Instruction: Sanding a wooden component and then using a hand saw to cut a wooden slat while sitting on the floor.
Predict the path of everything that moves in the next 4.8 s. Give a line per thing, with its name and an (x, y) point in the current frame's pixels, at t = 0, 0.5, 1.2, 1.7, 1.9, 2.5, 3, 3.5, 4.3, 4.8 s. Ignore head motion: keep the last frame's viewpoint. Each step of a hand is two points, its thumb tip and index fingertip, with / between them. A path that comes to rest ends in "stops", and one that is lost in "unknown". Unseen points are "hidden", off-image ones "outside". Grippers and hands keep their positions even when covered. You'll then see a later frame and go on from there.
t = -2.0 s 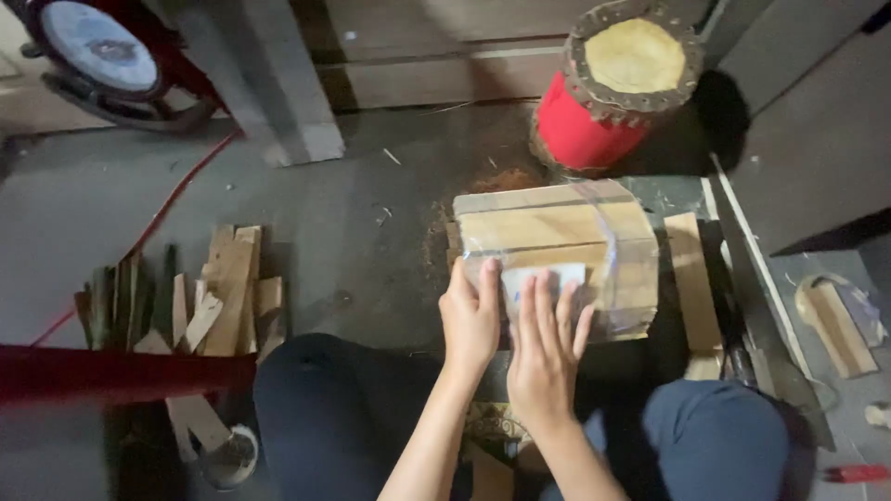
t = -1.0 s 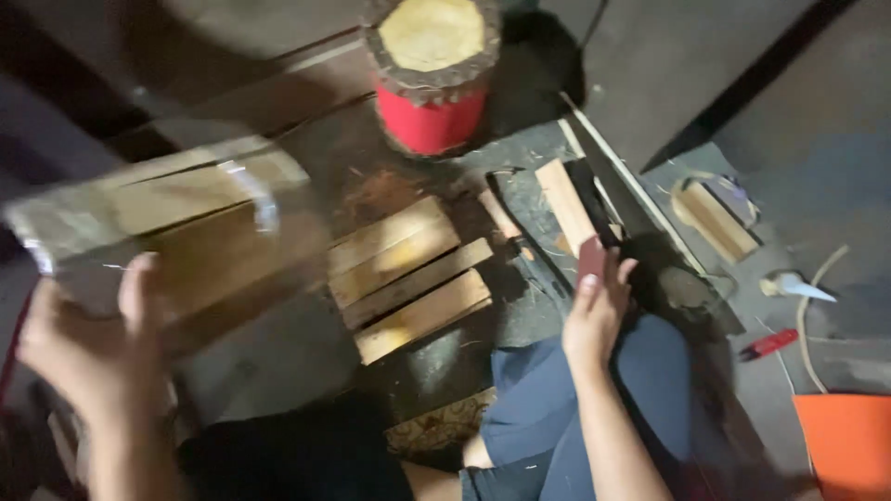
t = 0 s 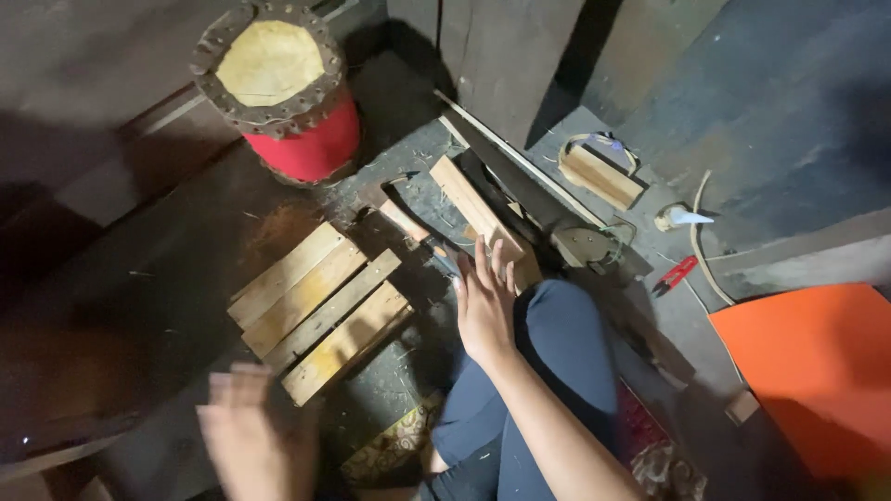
pale wooden slat: (473, 207) (473, 207) (471, 215) (470, 193) (444, 213) (248, 309) (273, 291) (262, 296) (252, 296) (264, 289)
hand saw with wooden handle: (540, 198) (540, 198) (540, 198) (540, 198) (540, 198) (540, 198) (543, 212) (559, 207) (565, 186) (485, 262)
left hand: (236, 410)/(231, 373) (462, 450)/(448, 408) (444, 449)/(424, 418) (418, 433)/(409, 413) (391, 420)/(373, 394) (252, 334)/(244, 345) (274, 304)/(259, 288) (273, 303)/(256, 278) (264, 283)/(258, 283) (281, 290)/(261, 268)
right hand: (458, 280)/(455, 256) (437, 289)/(439, 248) (482, 227)/(499, 232) (485, 223)/(506, 229) (459, 265)/(468, 267) (514, 295)/(507, 288) (617, 290)/(601, 269) (603, 260)/(611, 263) (629, 264)/(640, 287) (534, 351)/(534, 371)

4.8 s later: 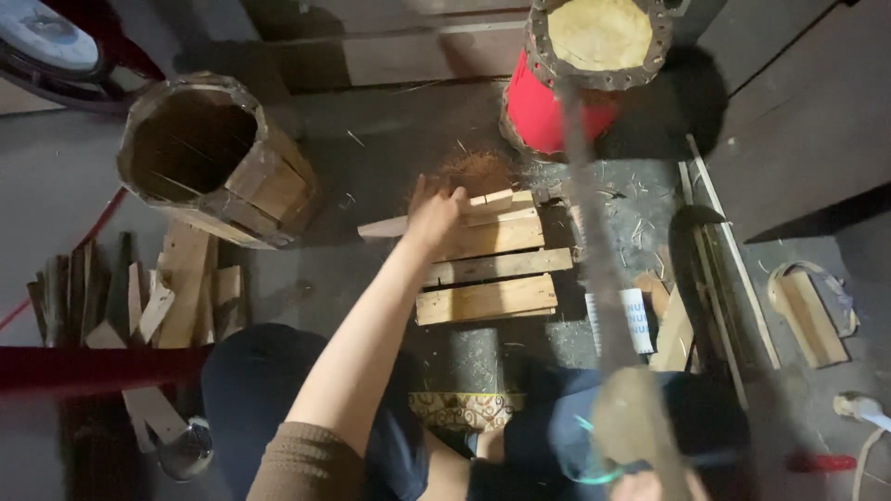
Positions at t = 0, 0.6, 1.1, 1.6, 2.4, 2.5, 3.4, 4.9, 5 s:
hand saw with wooden handle: (610, 313) (529, 305) (518, 302) (517, 305) (510, 307) (509, 303) (493, 293) (483, 284) (480, 285)
left hand: (465, 227)/(462, 199) (462, 232)/(457, 202) (450, 217)/(457, 214) stops
right hand: (608, 424)/(599, 442) (590, 470)/(584, 442) (576, 446)/(595, 429) (564, 449)/(562, 451) (536, 461)/(550, 453) (536, 459)/(559, 439) (519, 442)/(544, 430) (514, 412)/(517, 433) (510, 413)/(516, 440)

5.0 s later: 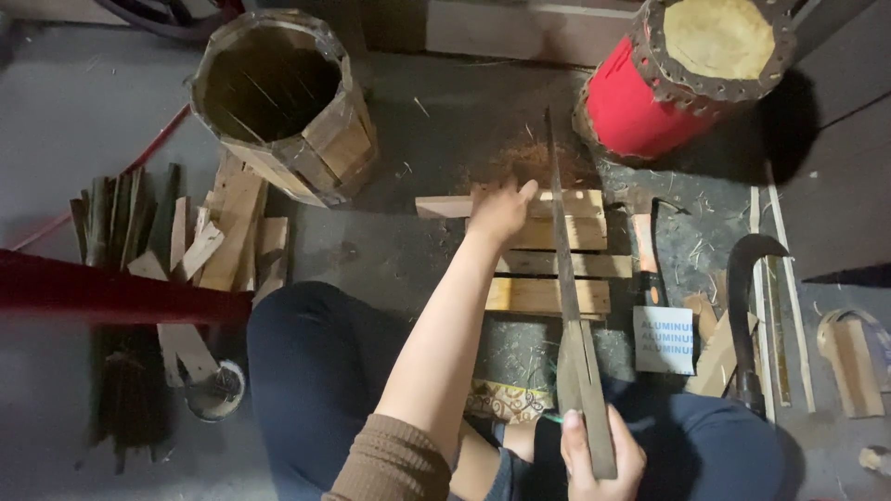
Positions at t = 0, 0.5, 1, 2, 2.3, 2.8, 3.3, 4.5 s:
hand saw with wooden handle: (567, 278) (565, 264) (564, 248) (563, 254) (564, 271) (562, 271) (564, 274) (563, 254)
right hand: (570, 412)/(570, 439) (566, 392)/(566, 418) (576, 377)/(571, 402) (566, 384)/(563, 395) (568, 402)/(566, 421) (555, 400)/(563, 416) (560, 398)/(563, 417) (559, 383)/(565, 404)

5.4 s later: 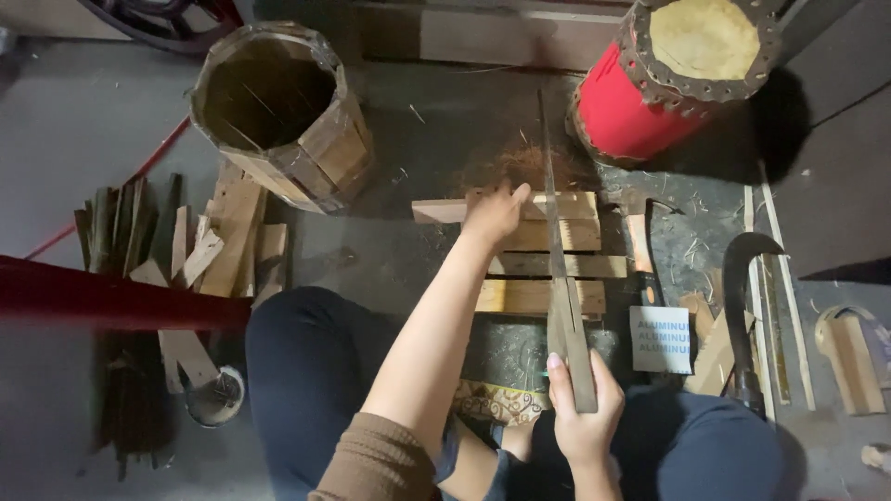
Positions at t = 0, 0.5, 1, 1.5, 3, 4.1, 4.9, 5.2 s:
hand saw with wooden handle: (555, 242) (556, 241) (558, 263) (557, 278) (562, 254) (560, 260) (563, 254) (563, 251)
right hand: (555, 359)/(559, 387) (550, 361)/(555, 377) (553, 390)/(561, 408) (554, 404)/(563, 424) (566, 377)/(569, 400) (560, 378)/(565, 406) (562, 370)/(568, 396) (566, 371)/(573, 398)

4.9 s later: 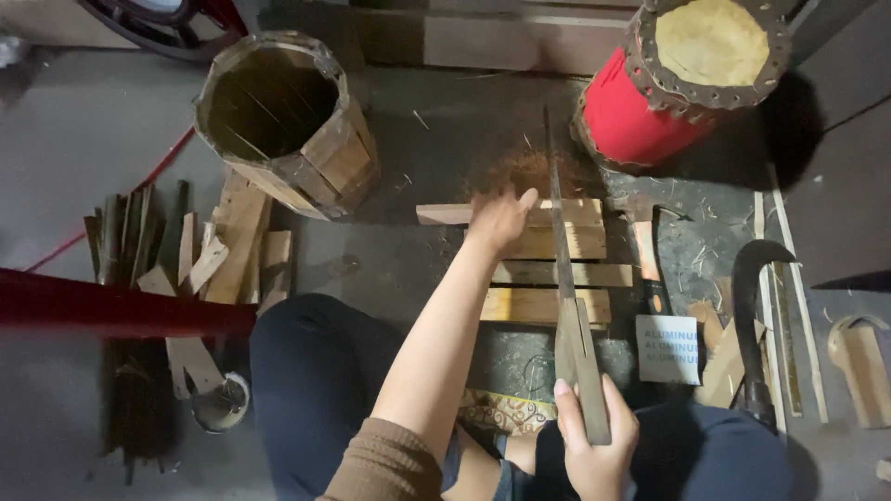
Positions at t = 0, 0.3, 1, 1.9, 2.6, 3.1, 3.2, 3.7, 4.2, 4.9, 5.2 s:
hand saw with wooden handle: (564, 263) (563, 260) (553, 243) (557, 268) (559, 262) (558, 257) (558, 262) (559, 261) stops
left hand: (526, 198)/(516, 191) (509, 212)/(524, 204) (513, 210)/(522, 203) stops
right hand: (561, 382)/(567, 409) (566, 383)/(572, 411) (550, 360)/(557, 386) (551, 387)/(558, 415) (553, 378)/(558, 404) (550, 377)/(561, 400) (549, 383)/(561, 409) (555, 383)/(565, 409) (557, 374)/(564, 404) (555, 377)/(566, 401) (562, 371)/(570, 406)

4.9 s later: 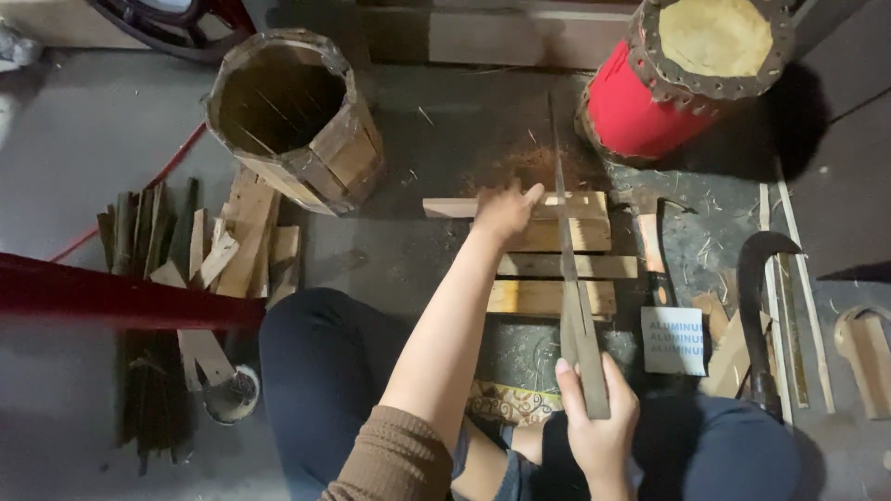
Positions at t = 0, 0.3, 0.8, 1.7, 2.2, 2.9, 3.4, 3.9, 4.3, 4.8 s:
hand saw with wooden handle: (567, 248) (569, 245) (569, 246) (574, 265) (576, 284) (578, 258) (576, 257) (583, 275) (578, 259) (574, 253)
right hand: (564, 364)/(575, 388) (571, 358)/(579, 392) (576, 362)/(578, 384) (575, 391)/(583, 396) (582, 412)/(587, 430) (584, 384)/(584, 394) (582, 377)/(587, 407) (594, 403)/(596, 426) (585, 382)/(591, 403) (578, 374)/(583, 391)

